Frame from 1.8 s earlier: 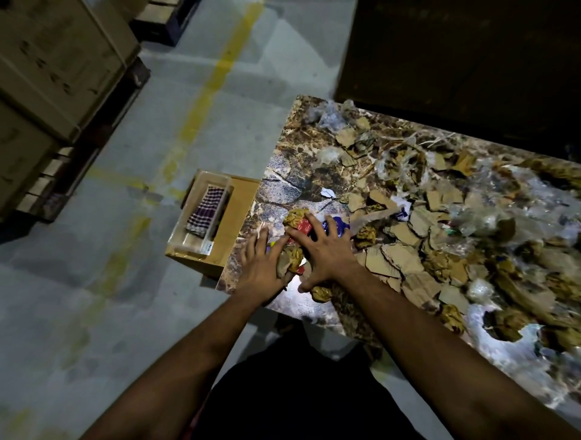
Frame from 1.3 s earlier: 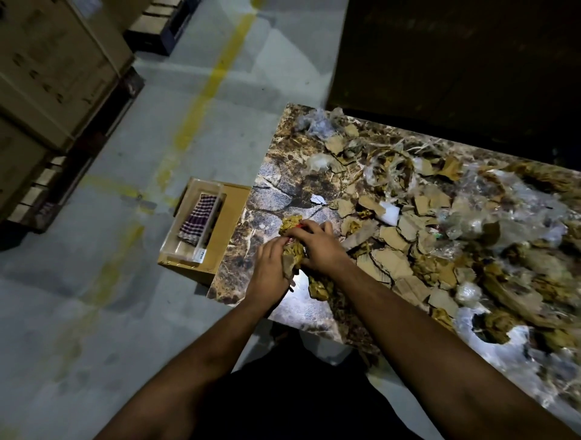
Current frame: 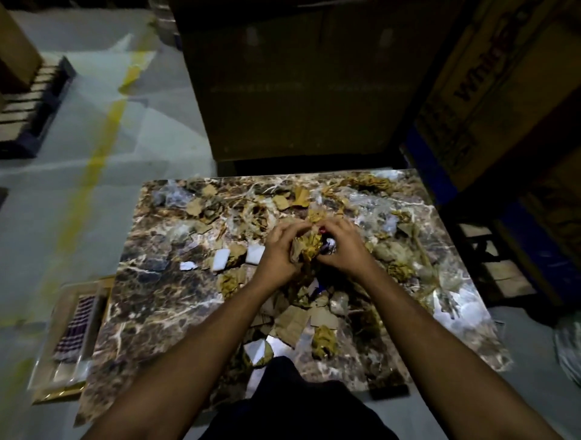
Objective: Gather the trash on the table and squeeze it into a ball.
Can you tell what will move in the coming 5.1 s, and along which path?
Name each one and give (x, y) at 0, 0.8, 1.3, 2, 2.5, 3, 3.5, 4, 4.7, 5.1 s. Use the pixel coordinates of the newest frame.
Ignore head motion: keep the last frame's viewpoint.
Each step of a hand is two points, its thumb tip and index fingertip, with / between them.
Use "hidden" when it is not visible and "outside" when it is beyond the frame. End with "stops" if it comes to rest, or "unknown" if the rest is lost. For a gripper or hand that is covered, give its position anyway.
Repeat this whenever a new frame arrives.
pile of cardboard, tape and plastic scraps: (318, 249) (318, 249) (318, 249) (318, 249) (318, 249) (318, 249) (317, 256) (314, 254) (308, 243) (320, 253)
blue and red foil wrapper: (327, 244) (316, 249) (330, 257) stops
crumpled bluish plastic wad: (172, 194) (172, 194) (172, 194) (172, 194) (172, 194) (172, 194) (172, 194) (172, 194) (183, 197) (187, 213)
left hand: (315, 260)/(309, 225) (272, 271)/(266, 240) (220, 306)/(213, 287) (217, 346)/(210, 283) (227, 330)/(225, 285) (272, 260)/(267, 227) (297, 250)/(297, 220) (280, 243)/(276, 218) (179, 230)/(175, 176) (180, 254)/(181, 202)
right hand: (317, 258)/(317, 226) (330, 250)/(314, 220) (267, 306)/(265, 278) (232, 351)/(220, 277) (229, 329)/(222, 286) (280, 259)/(272, 220) (318, 280)/(302, 227) (287, 243)/(284, 215) (191, 220)/(190, 180) (183, 249)/(188, 211)

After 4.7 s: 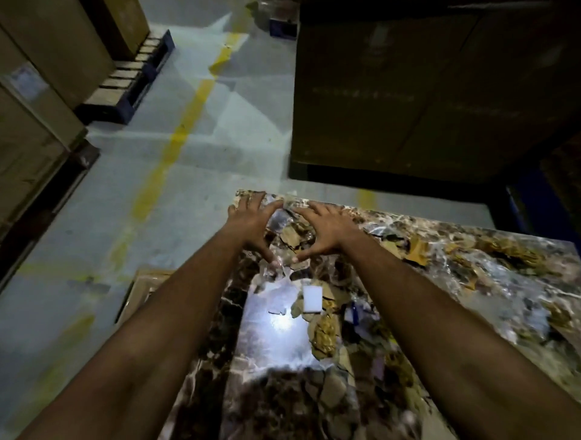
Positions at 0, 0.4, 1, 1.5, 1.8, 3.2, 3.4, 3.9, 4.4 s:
pile of cardboard, tape and plastic scraps: (409, 304) (417, 317) (446, 326) (446, 326) (446, 326) (424, 336) (415, 334) (437, 337) (419, 339)
crumpled bluish plastic wad: (281, 220) (279, 237) (285, 283) (303, 284) (399, 277) hidden hidden hidden (390, 275)
left hand: (277, 266)/(281, 199) (269, 290)/(279, 227) (280, 291)/(280, 262) (305, 292)/(304, 276) (428, 304)/(413, 267) (307, 317)/(293, 282) (282, 322)/(276, 291) (295, 301)/(299, 279) (355, 273)/(361, 268)
right hand: (294, 259)/(296, 206) (277, 290)/(283, 238) (274, 303)/(285, 260) (300, 290)/(299, 275) (404, 288)/(406, 267) (357, 286)/(343, 239) (339, 299)/(319, 246) (318, 292)/(319, 280) (412, 283)/(414, 255)

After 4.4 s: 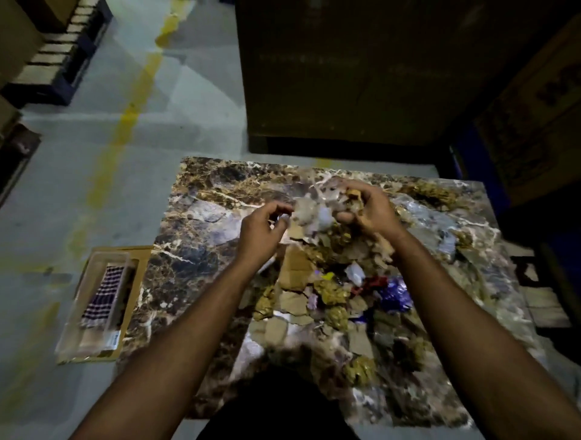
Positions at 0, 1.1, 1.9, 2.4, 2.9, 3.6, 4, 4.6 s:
pile of cardboard, tape and plastic scraps: (359, 277) (359, 271) (348, 286) (349, 286) (352, 276) (348, 293) (344, 294) (345, 288)
clear plastic film: (427, 225) (388, 244) (379, 257) (379, 257) (371, 262) hidden hidden hidden
left hand: (285, 216)/(291, 210) (367, 221)/(365, 207) (361, 235)/(366, 203) (366, 216)/(362, 210) (362, 220)/(357, 211) (362, 265)/(349, 262) (343, 268)/(342, 255) (353, 265)/(348, 251)
right hand: (327, 214)/(333, 193) (437, 241)/(429, 213) (394, 232)/(395, 199) (392, 213)/(394, 197) (397, 229)/(402, 205) (353, 288)/(361, 283) (351, 285)/(350, 290) (385, 284)/(393, 251)

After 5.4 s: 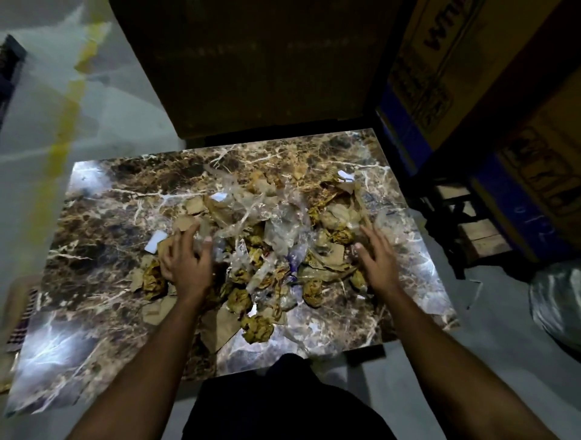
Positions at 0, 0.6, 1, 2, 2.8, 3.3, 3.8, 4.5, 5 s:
pile of cardboard, tape and plastic scraps: (268, 254) (261, 244) (263, 244) (254, 250) (256, 246) (262, 248) (262, 248) (261, 240) (254, 222)
blue and red foil wrapper: (293, 265) (293, 265) (293, 265) (293, 265) (293, 265) (293, 265) (303, 260) (300, 252) (284, 236)
white foam rectangle: (156, 241) (156, 241) (163, 221) hidden (205, 203) hidden hidden hidden hidden
clear plastic film: (277, 218) (277, 218) (277, 218) (285, 194) (248, 216) (253, 182) stops
long brown tape strip: (361, 231) (322, 222) (322, 222) (322, 222) (322, 222) (322, 222) (322, 218) (303, 207) (303, 207)
left hand: (208, 238)/(199, 226) (157, 258)/(144, 246) (177, 237)/(165, 229) (195, 192)/(202, 186) (207, 225)/(176, 193) (197, 284)/(176, 271) (214, 266)/(200, 257) (271, 322)/(234, 279) (256, 295)/(228, 263)
right hand: (357, 242)/(362, 227) (349, 200)/(348, 197) (306, 169)/(307, 161) (248, 162)/(243, 169) (243, 230)/(239, 216) (381, 262)/(388, 253) (326, 253)/(337, 240) (278, 322)/(289, 275) (266, 282)/(276, 255)

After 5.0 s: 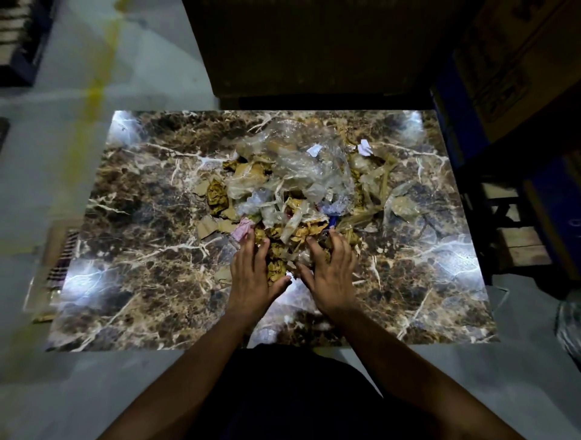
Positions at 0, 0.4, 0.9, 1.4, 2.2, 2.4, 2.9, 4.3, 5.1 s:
pile of cardboard, tape and plastic scraps: (295, 200) (294, 200) (296, 195) (292, 197) (292, 205) (292, 209) (295, 208) (293, 211) (297, 203)
clear plastic film: (298, 159) (298, 159) (298, 159) (298, 159) (298, 159) (298, 159) (298, 159) (315, 109) (279, 174)
long brown tape strip: (379, 195) (379, 195) (379, 195) (379, 195) (363, 191) (368, 191) stops
left hand: (289, 276)/(264, 239) (290, 308)/(268, 264) (292, 273)/(293, 257) (292, 287)/(282, 257) (218, 192)/(210, 183) (210, 183)/(202, 172) (221, 148)/(219, 142) (220, 179)/(216, 164) (302, 206)/(313, 182)
right hand: (301, 264)/(314, 238) (325, 310)/(340, 269) (320, 264)/(323, 247) (297, 211)/(299, 197) (373, 163)/(373, 159) (379, 145)/(383, 140) (345, 120)/(343, 116) (317, 103)/(320, 98) (312, 253)/(307, 239)

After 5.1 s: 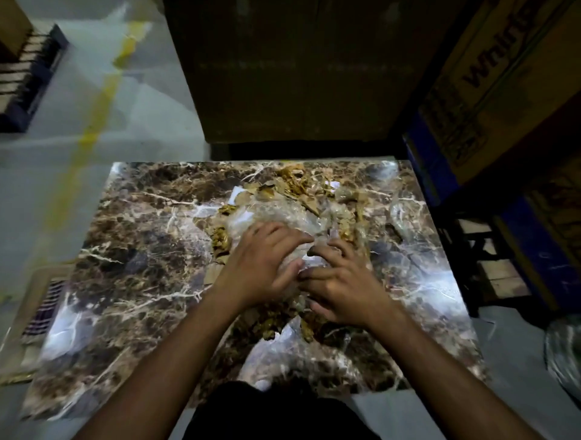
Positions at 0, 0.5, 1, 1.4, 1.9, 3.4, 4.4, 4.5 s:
clear plastic film: (277, 227) (285, 235) (275, 230) (258, 238) (232, 237) (217, 225) (261, 234) (262, 230)
long brown tape strip: (360, 227) (360, 227) (360, 227) (374, 247) (382, 247) (325, 215) hidden hidden
left hand: (299, 258)/(309, 234) (288, 275)/(289, 247) (242, 241)/(245, 225) (236, 256)/(233, 236) (211, 231)/(207, 207) (199, 232)/(204, 224) (232, 220)/(266, 223) (222, 215)/(266, 222)
right hand: (309, 302)/(303, 287) (385, 235)/(391, 229) (383, 277)/(389, 264) (351, 293)/(344, 275) (373, 253)/(379, 231) (310, 251)/(314, 243) (249, 240)/(269, 222) (252, 242)/(267, 220)

